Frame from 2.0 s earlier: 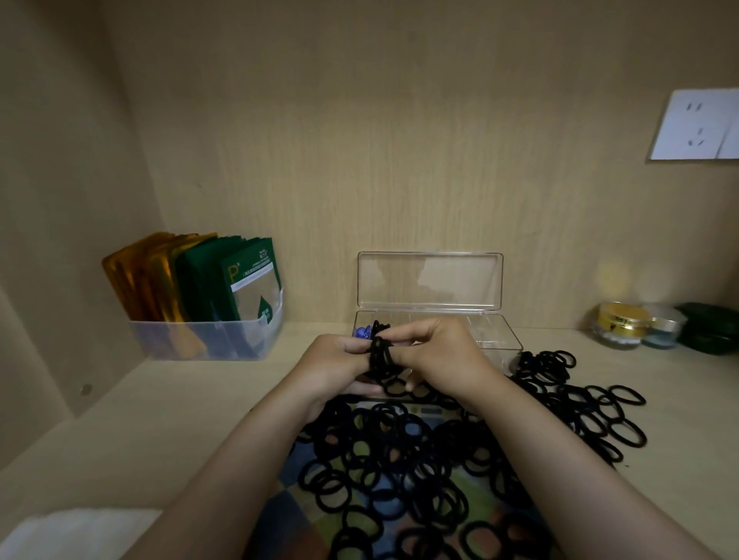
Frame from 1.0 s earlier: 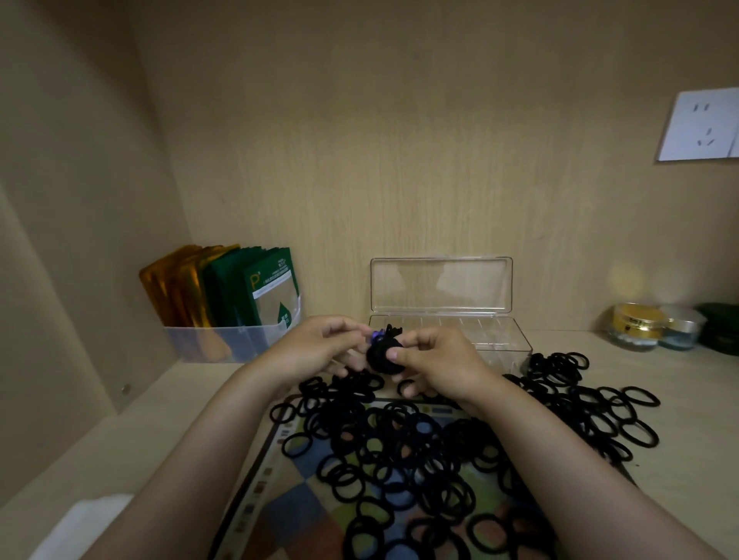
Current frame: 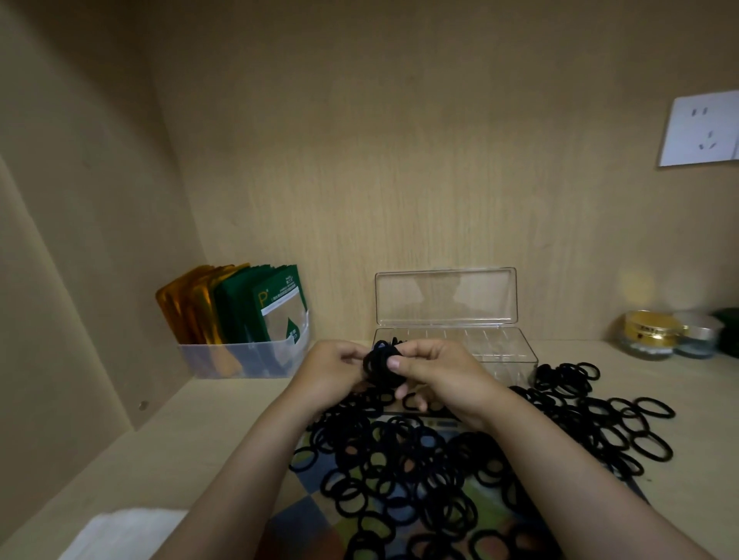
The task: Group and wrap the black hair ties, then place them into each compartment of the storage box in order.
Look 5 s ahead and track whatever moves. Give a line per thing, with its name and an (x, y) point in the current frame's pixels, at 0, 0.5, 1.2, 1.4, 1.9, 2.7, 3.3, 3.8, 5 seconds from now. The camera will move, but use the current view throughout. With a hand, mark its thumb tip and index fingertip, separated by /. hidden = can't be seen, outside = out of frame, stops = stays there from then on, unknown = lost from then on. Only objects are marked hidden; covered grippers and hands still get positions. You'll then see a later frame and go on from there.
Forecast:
bundle of black hair ties: (383, 366) (393, 368) (413, 348) (419, 340) (414, 358) (415, 368) stops
bundle of black hair ties: hidden hidden hidden hidden hidden hidden hidden (450, 394) (428, 387)
left hand: (376, 367)/(382, 364) (390, 363)/(399, 358) (397, 335)/(407, 329) (378, 339)/(388, 325) (401, 362)/(400, 328) (407, 370)/(408, 342) (425, 392)/(429, 392) (407, 391)/(421, 390) (421, 393)/(426, 371)
right hand: (387, 364)/(381, 362) (391, 367)/(402, 358) (409, 343)/(408, 347) (414, 333)/(425, 344) (413, 355)/(427, 350) (423, 356)/(410, 362) (452, 383)/(463, 379) (457, 397)/(441, 385) (419, 377)/(416, 386)

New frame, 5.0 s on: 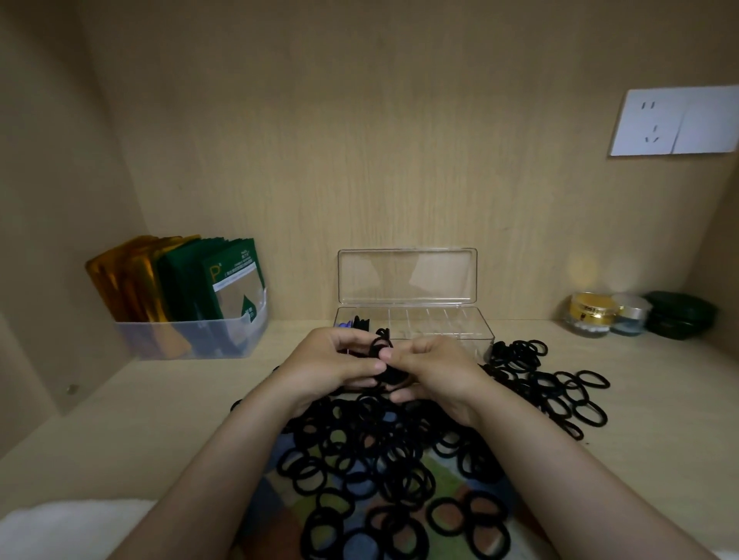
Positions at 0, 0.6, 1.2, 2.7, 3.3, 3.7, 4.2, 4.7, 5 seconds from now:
bundle of black hair ties: (389, 364) (378, 375) (354, 368) (377, 362) (366, 365) (377, 350) (380, 359) (372, 364) (372, 365)
left hand: (382, 370)/(388, 348) (285, 374)/(295, 362) (350, 364)/(350, 358) (344, 367)/(337, 377) (351, 343)/(370, 360) (329, 342)/(338, 352) (337, 376)/(339, 380) (366, 351)/(374, 354) (377, 368)/(383, 355)
right hand: (381, 353)/(378, 362) (370, 370)/(374, 360) (351, 368)/(350, 360) (371, 358)/(373, 356) (361, 366)/(362, 339) (377, 348)/(375, 348) (375, 355)/(370, 350) (368, 359)/(368, 360) (370, 358)/(378, 343)

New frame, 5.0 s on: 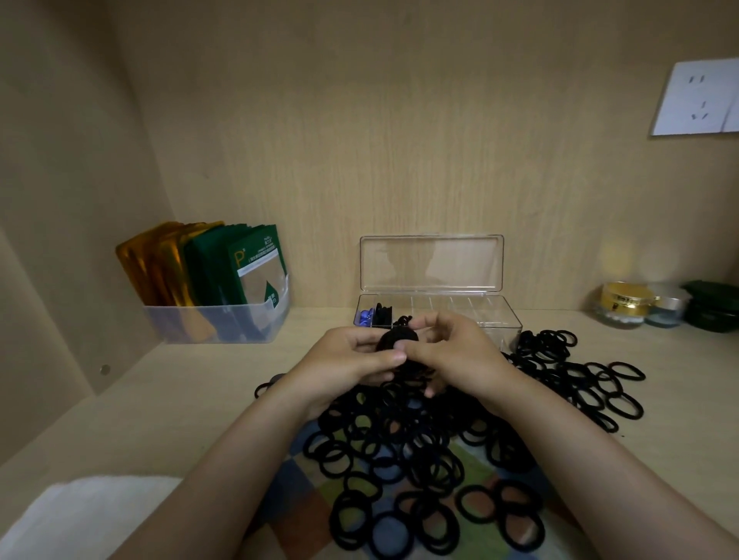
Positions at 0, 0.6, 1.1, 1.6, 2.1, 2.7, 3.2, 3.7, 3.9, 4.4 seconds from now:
bundle of black hair ties: (398, 351) (409, 313) (399, 298) (397, 314) (392, 315) stops
bundle of black hair ties: hidden hidden hidden hidden hidden hidden (308, 389) (323, 350) (319, 350) (273, 345)
left hand: (403, 354)/(408, 341) (392, 308)/(403, 294) (363, 307)/(372, 278) (389, 316)/(393, 297) (389, 316)/(391, 290) (341, 314)/(355, 315) (278, 394)/(297, 387) (306, 358)/(323, 348) (323, 355)/(327, 340) (277, 343)/(279, 344)
right hand: (395, 344)/(403, 330) (401, 307)/(402, 317) (391, 295)/(402, 301) (403, 315)/(410, 318) (403, 316)/(411, 330) (366, 347)/(354, 350) (331, 388)/(312, 375) (327, 348)/(325, 355) (318, 346)/(319, 354) (316, 394)/(285, 383)

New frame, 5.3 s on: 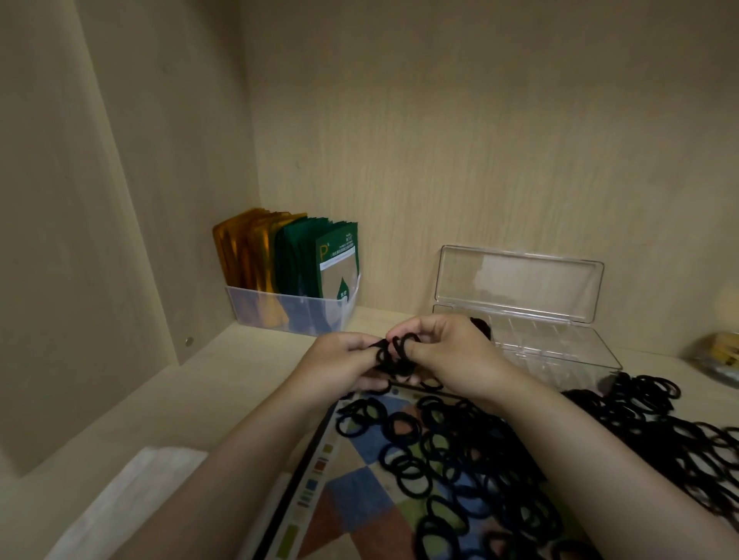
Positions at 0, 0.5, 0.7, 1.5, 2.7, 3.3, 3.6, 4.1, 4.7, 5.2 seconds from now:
bundle of black hair ties: (395, 357) (392, 363) (368, 351) (359, 342) (442, 331) (523, 311) (506, 334) (503, 343) (503, 357) (508, 358)
left hand: (392, 349)/(397, 354) (389, 353)/(402, 354) (364, 343)/(374, 341) (353, 333)/(362, 330) (432, 325)/(428, 316) (473, 290)/(485, 285) (474, 313)/(488, 303) (501, 340)/(511, 320) (500, 346)/(512, 331) (478, 328)/(490, 313)
right hand: (396, 343)/(384, 344) (386, 355)/(388, 340) (391, 345)/(390, 332) (382, 370)/(384, 376) (442, 330)/(440, 335) (514, 303)/(525, 315) (501, 325)/(514, 340) (508, 329)/(501, 328) (512, 342)/(512, 360) (515, 327)/(498, 335)

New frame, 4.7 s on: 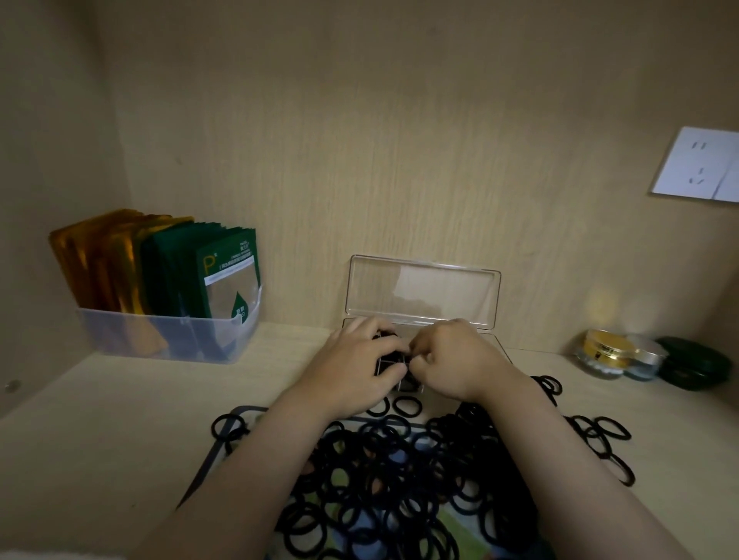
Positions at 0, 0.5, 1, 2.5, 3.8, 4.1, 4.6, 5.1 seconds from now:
bundle of black hair ties: hidden hidden hidden (298, 466) (341, 411) (331, 396) (331, 400) (315, 382)
left hand: (405, 361)/(417, 344) (383, 343)/(395, 326) (263, 375)/(279, 387) (245, 468)/(264, 458) (291, 397)/(297, 388) (326, 393)/(334, 394) (328, 374)/(349, 389) (308, 373)/(323, 362)
right hand: (416, 356)/(418, 373) (419, 341)/(404, 348) (331, 389)/(319, 394) (297, 464)/(281, 456) (346, 410)/(351, 416) (334, 388)/(327, 399) (332, 391)/(331, 390) (326, 395)/(319, 363)

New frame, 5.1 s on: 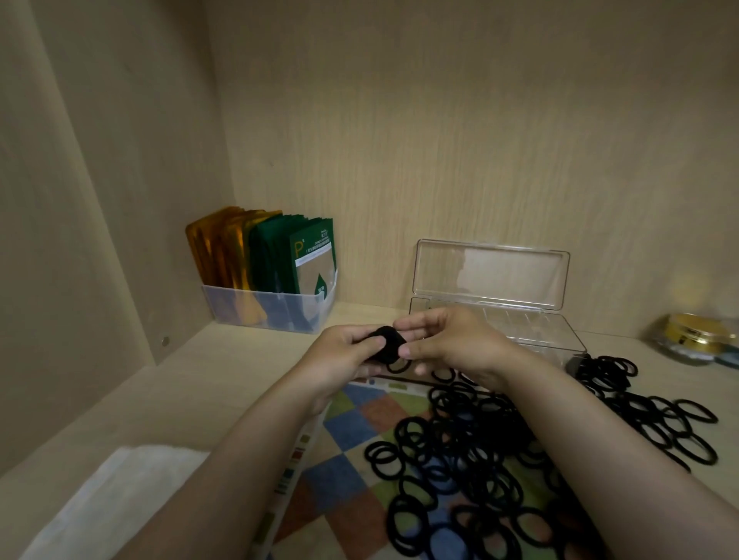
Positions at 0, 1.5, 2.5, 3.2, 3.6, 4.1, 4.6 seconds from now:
bundle of black hair ties: (389, 348) (490, 287) (471, 322) (473, 325) (475, 326) stops
left hand: (383, 340)/(395, 332) (487, 292)/(492, 280) (470, 314)/(484, 296) (466, 321)/(478, 307) (467, 323)/(465, 301) (456, 311)/(460, 302) (450, 369)/(457, 365)
right hand: (400, 357)/(393, 331) (491, 283)/(490, 294) (476, 313)/(479, 320) (486, 323)/(477, 338) (487, 320)/(481, 340) (485, 302)/(465, 305) (480, 373)/(476, 377)

